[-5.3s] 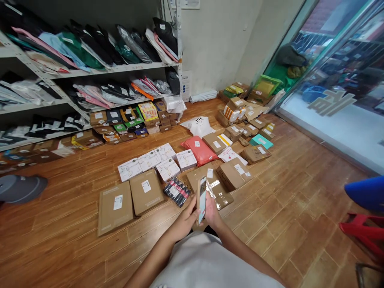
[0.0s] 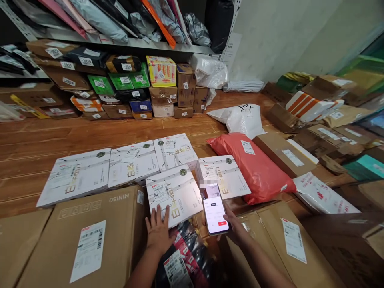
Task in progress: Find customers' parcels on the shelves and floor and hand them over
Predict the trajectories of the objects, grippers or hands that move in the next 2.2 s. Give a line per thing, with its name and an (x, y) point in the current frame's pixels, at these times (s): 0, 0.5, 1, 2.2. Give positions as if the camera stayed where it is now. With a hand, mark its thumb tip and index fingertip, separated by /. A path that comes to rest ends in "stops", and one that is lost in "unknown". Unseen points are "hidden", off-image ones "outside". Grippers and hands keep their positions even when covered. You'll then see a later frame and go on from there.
smartphone: (214, 209) (176, 177) (161, 152) (163, 150)
left hand: (171, 232)/(167, 207) (150, 229)/(164, 204) (150, 223)/(165, 204) (150, 221)/(166, 203)
right hand: (222, 214)/(216, 195) (184, 169)/(174, 170) (170, 146)/(159, 147) (165, 160)/(165, 144)

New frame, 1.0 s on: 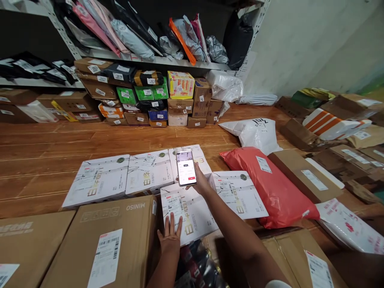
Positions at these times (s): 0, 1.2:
right hand: (196, 163)/(184, 162) (192, 177)/(190, 160)

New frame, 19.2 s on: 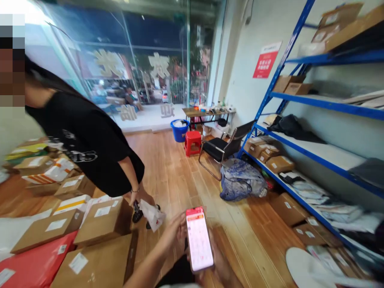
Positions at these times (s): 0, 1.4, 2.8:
smartphone: (199, 239) (209, 123) (201, 121)
left hand: (187, 218)/(193, 217) (211, 126)/(204, 124) (201, 124)/(197, 122)
right hand: (208, 234)/(192, 234) (212, 124)/(209, 123) (202, 116)/(200, 119)

